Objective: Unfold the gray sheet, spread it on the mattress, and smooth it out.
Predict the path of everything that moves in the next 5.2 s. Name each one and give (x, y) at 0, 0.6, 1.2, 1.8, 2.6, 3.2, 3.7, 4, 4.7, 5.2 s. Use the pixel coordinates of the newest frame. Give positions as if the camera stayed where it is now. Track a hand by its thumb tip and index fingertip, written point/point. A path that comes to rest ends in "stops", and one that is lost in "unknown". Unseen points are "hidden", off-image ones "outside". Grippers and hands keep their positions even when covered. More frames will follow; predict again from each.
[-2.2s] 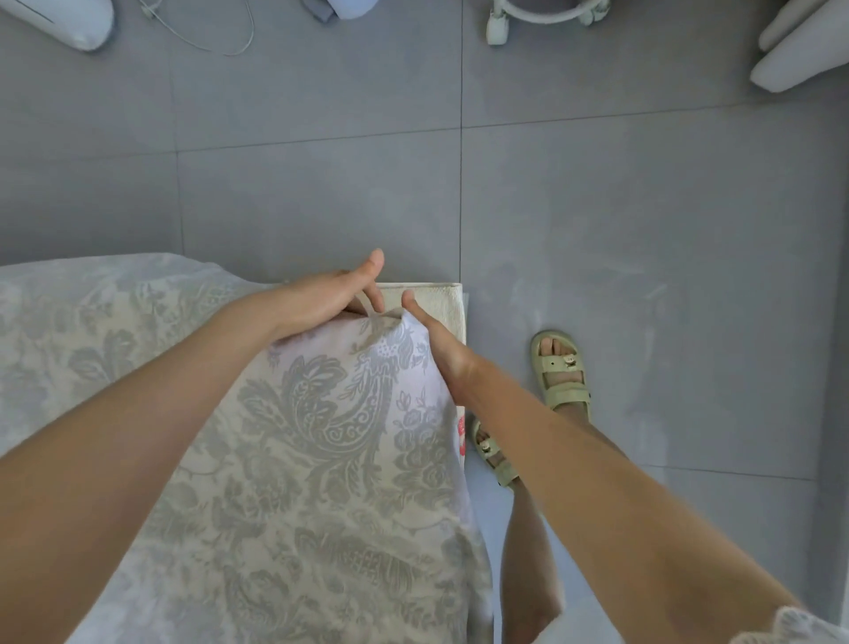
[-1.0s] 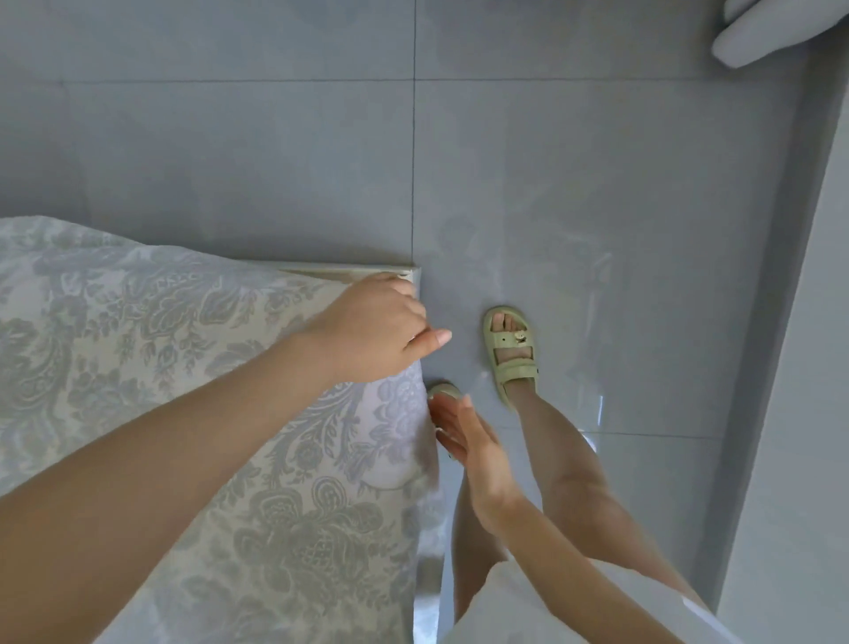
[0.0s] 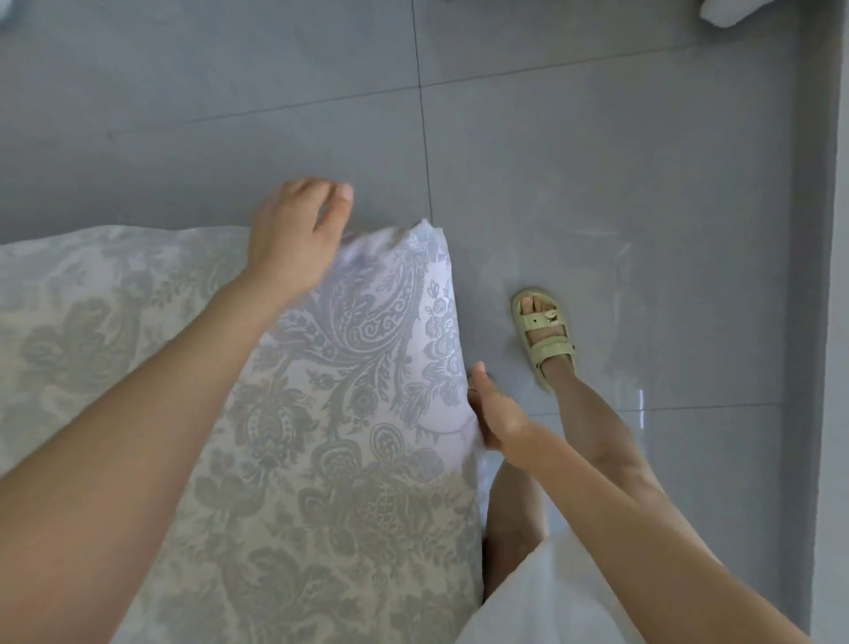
gray floral bed sheet: (265, 445) (189, 386) (174, 356) (155, 361) outside (164, 538) stops
left hand: (345, 189)/(340, 203) (200, 205)/(241, 233) (249, 217)/(243, 273) (173, 208)/(174, 261) (57, 305)/(91, 314) unknown
right hand: (475, 360)/(444, 402) (267, 232)/(291, 250) (232, 234)/(242, 247) (325, 205)/(366, 256) (284, 201)/(327, 210) unknown

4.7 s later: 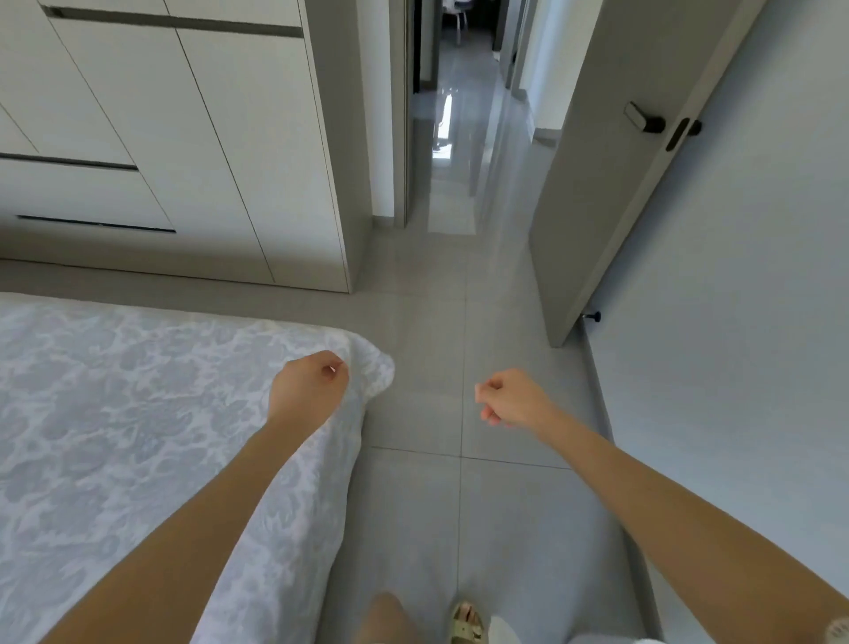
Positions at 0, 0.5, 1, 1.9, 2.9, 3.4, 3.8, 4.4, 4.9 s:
gray floral bed sheet: (146, 451) (146, 451) (258, 313) (288, 329) (290, 344) (283, 332) (255, 327) (237, 335) (245, 341)
left hand: (338, 362)/(343, 373) (313, 287)/(314, 295) (321, 308)/(320, 315) (313, 306)/(316, 309) (353, 323)/(338, 338) (324, 291)/(316, 316) (297, 274)/(285, 298) (308, 275)/(300, 305) (323, 278)/(306, 308)
right hand: (479, 388)/(480, 409) (393, 298)/(394, 313) (361, 316)/(361, 329) (375, 324)/(378, 317) (358, 330)/(357, 337) (340, 304)/(342, 309) (315, 302)/(318, 306) (320, 333)/(297, 345) (321, 348)/(293, 360)

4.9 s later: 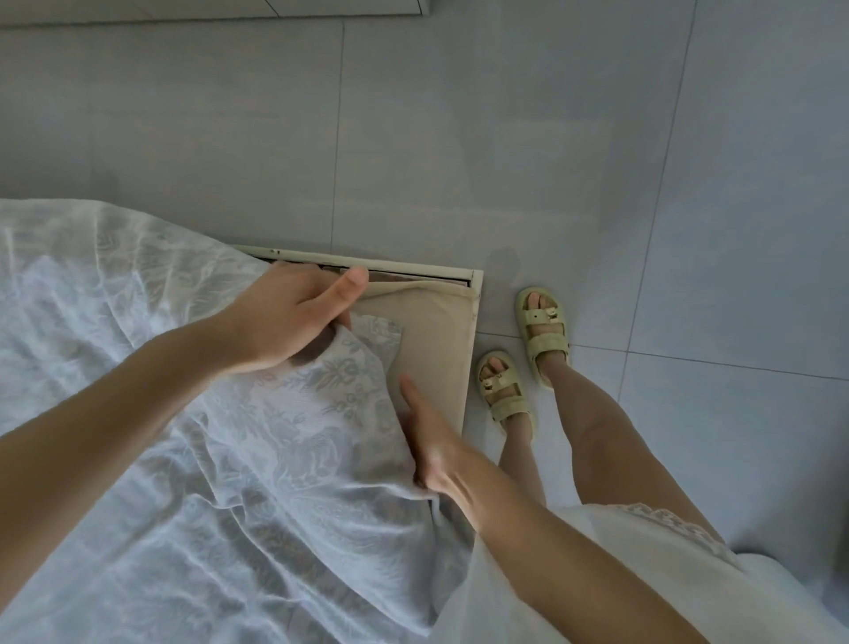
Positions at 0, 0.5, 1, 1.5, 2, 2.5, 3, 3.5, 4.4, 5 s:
gray floral bed sheet: (232, 451) (295, 437) (314, 407) (289, 385) (304, 375) (357, 410) (350, 417) (79, 486) stops
left hand: (367, 258)/(344, 329) (446, 238)/(422, 292) (402, 188)/(400, 226) (322, 213)/(324, 260) (358, 213)/(336, 236) (511, 322)/(455, 315) (512, 310)/(470, 307) (514, 256)/(485, 268) unknown
right hand: (405, 372)/(353, 406) (480, 268)/(446, 291) (425, 307)/(437, 290) (414, 331)/(424, 292) (427, 311)/(436, 282) (496, 389)/(475, 376) (487, 369)/(434, 380) (501, 386)/(468, 424) unknown

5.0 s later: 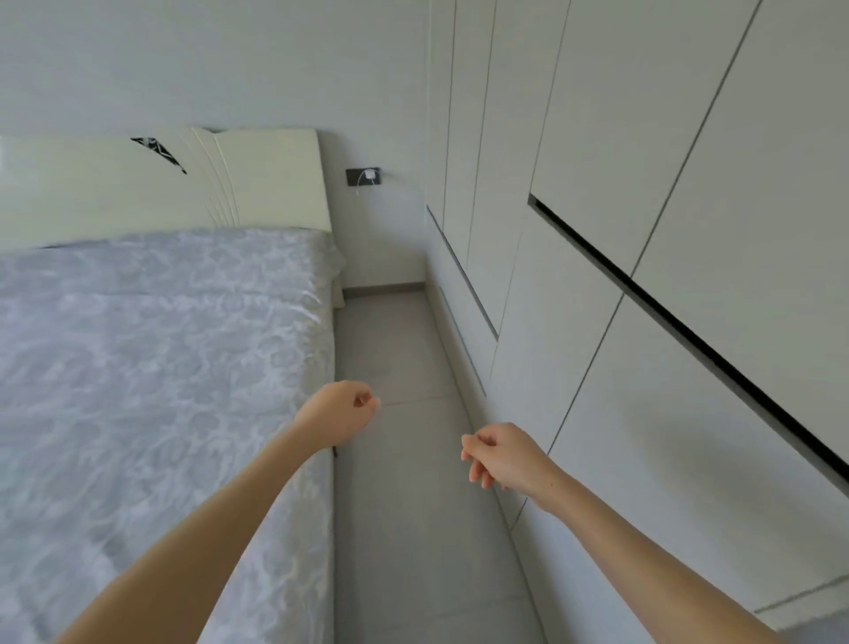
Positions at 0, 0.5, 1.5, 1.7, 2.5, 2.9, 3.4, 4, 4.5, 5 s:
gray floral bed sheet: (153, 412) (153, 412) (153, 412) (153, 412) (245, 238) (250, 225) (243, 240) (261, 221) (259, 235) (262, 240)
left hand: (376, 399)/(369, 421) (346, 246)/(345, 260) (308, 195)/(308, 198) (303, 206)/(303, 206) (293, 241)/(295, 244) (289, 229)/(289, 232) (290, 238)/(284, 237) (295, 228)/(292, 225) (301, 230)/(299, 236) (306, 232)/(305, 242)
right hand: (467, 437)/(467, 464) (409, 260)/(410, 276) (349, 187)/(351, 194) (338, 198)/(341, 202) (324, 239)/(325, 235) (327, 227)/(326, 219) (324, 231)/(329, 236) (324, 212)/(324, 215) (321, 228)/(322, 232) (322, 233)/(321, 239)

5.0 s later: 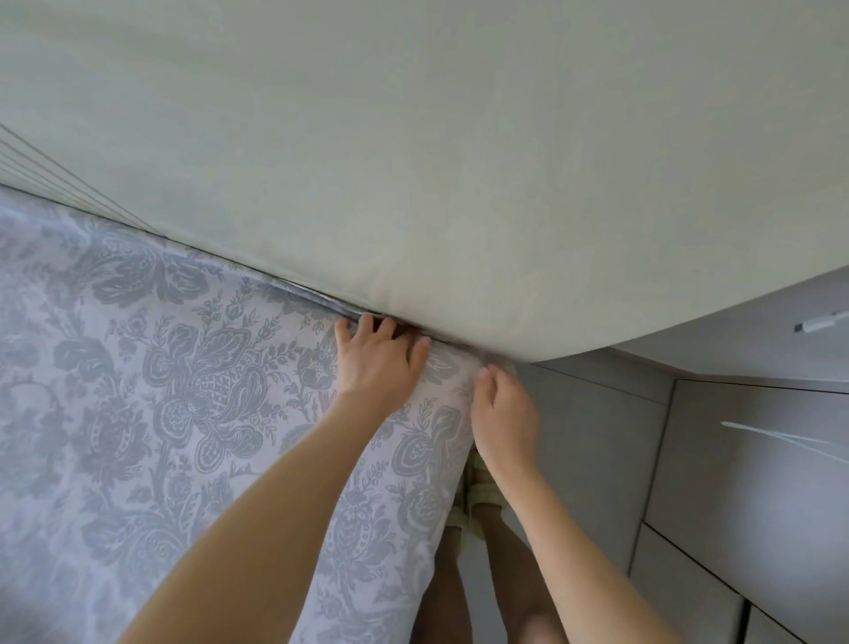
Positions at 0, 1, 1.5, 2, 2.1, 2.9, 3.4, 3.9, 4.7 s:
gray floral bed sheet: (206, 425) (200, 457) (192, 453) (201, 458) (203, 462) (191, 457) (196, 468) (221, 476) (247, 438)
left hand: (423, 335)/(412, 339) (288, 314)/(321, 312) (371, 273)/(385, 336) (374, 261)/(377, 319) (390, 265)/(390, 299) (333, 308)/(327, 347) (401, 312)/(366, 350) (398, 303)/(370, 342) (360, 340)/(365, 309)
right hand: (484, 368)/(474, 366) (393, 405)/(414, 376) (350, 454)/(383, 410) (401, 338)/(402, 352) (454, 326)/(448, 338) (445, 401)/(433, 405) (449, 376)/(432, 380) (367, 434)/(400, 388) (439, 362)/(439, 349)

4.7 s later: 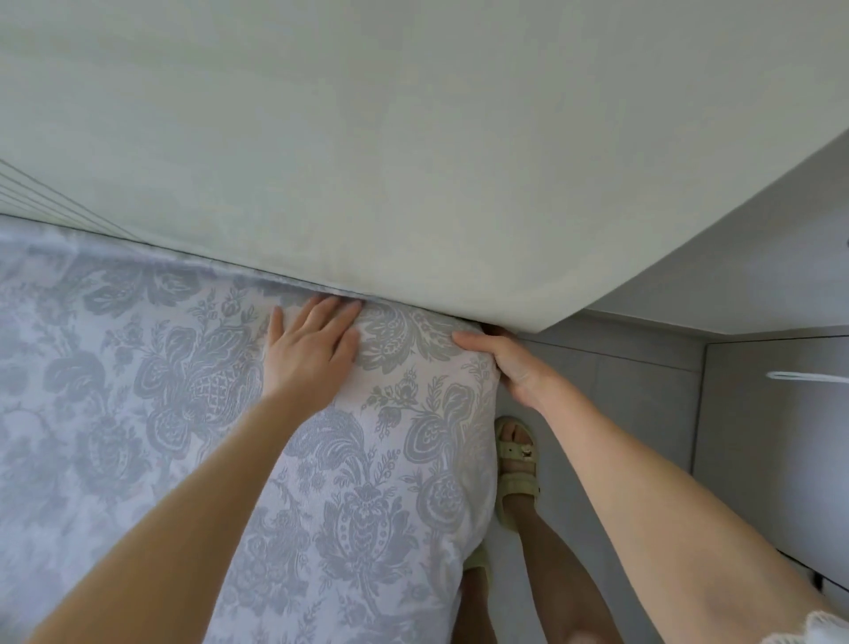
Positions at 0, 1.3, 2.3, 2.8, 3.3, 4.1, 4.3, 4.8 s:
gray floral bed sheet: (252, 445) (351, 487) (342, 509) (201, 565) (201, 565) outside outside outside
left hand: (354, 325)/(359, 294) (531, 389)/(515, 365) (564, 471)/(491, 436) (383, 384)/(365, 400) outside outside outside outside
right hand: (442, 340)/(444, 330) (488, 446)/(472, 425) (518, 492)/(464, 482) (506, 423)/(496, 470) (11, 334)/(6, 294) (1, 253)/(29, 230) (27, 260)/(82, 249) outside

